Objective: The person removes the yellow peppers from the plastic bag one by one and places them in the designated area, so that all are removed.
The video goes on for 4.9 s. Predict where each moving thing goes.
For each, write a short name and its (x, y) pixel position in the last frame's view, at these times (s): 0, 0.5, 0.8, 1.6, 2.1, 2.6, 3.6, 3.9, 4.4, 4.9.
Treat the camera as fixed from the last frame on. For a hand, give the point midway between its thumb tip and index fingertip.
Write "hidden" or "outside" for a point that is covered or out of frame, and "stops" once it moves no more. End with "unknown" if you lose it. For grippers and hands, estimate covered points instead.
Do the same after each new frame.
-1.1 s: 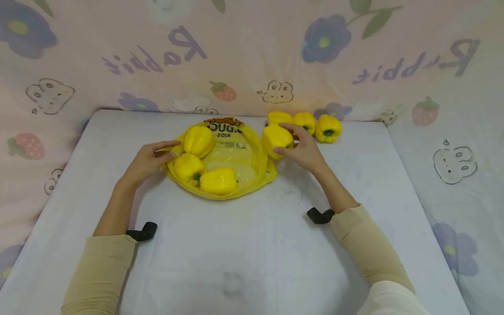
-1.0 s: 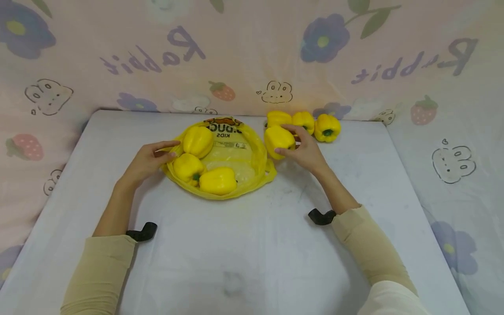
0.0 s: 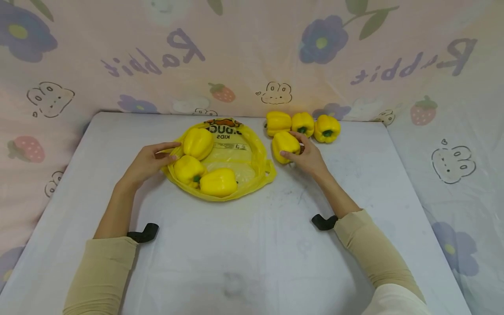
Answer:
yellow bell pepper: (218, 182) (218, 182) (218, 182) (218, 182) (218, 182) (218, 182) (218, 184) (223, 178) (237, 166) (255, 154)
right hand: (288, 141) (293, 137) (293, 131) (265, 147) (246, 160) (229, 175) (221, 184) (224, 177) (238, 163) (256, 153)

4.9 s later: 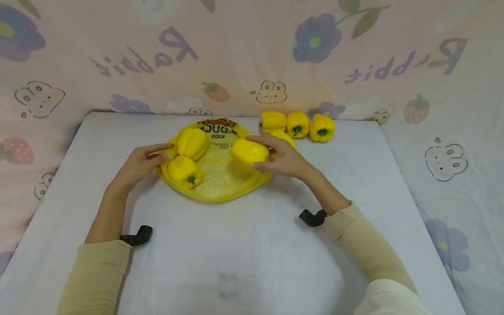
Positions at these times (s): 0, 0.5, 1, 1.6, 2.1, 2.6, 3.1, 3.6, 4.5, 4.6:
yellow bell pepper: (250, 154) (268, 140) (286, 135) (303, 132) (308, 136) (306, 143) (305, 147) stops
right hand: (251, 152) (270, 139) (288, 132) (305, 127) (310, 129) (308, 137) (306, 141) (305, 140) (296, 130) (293, 130)

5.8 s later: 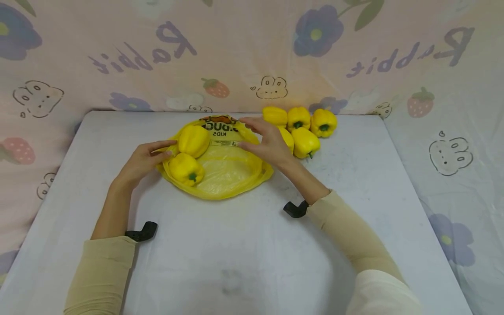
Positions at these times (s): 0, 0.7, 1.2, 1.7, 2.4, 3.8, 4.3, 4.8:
yellow bell pepper: (194, 141) (194, 141) (194, 141) (194, 141) (193, 139) (212, 139) (224, 135) (238, 132)
right hand: (238, 131) (218, 135) (207, 138) (200, 138) (195, 136) (217, 136) (229, 133) (243, 130)

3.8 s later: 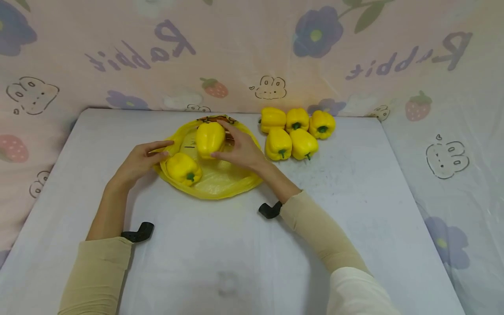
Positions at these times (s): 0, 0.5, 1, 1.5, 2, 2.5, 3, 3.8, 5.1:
yellow bell pepper: (210, 139) (223, 135) (237, 133) (252, 130) (272, 129) (294, 129) (309, 130) (331, 133) (329, 145)
right hand: (215, 137) (227, 133) (241, 130) (259, 129) (279, 129) (301, 130) (317, 130) (341, 133) (339, 144)

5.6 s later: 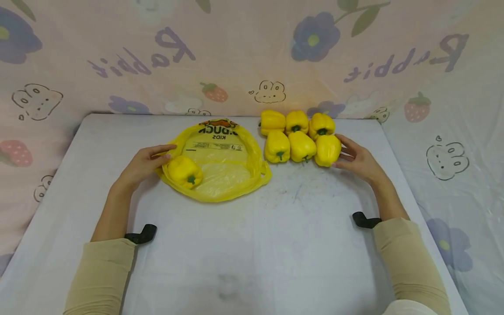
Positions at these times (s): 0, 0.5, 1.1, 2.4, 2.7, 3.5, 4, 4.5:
right hand: (337, 149) (334, 147) (337, 140) (288, 139) (274, 141) (228, 155) (205, 160) (187, 168)

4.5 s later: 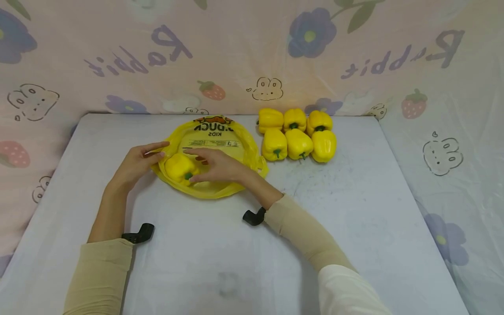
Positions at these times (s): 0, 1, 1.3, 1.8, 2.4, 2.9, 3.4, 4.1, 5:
yellow bell pepper: (180, 168) (181, 166) (187, 162) (201, 153) (225, 146) (246, 149) (262, 154) (282, 166) (292, 173)
right hand: (186, 166) (177, 165) (184, 160) (200, 150) (225, 143) (245, 147) (263, 152) (285, 165) (293, 172)

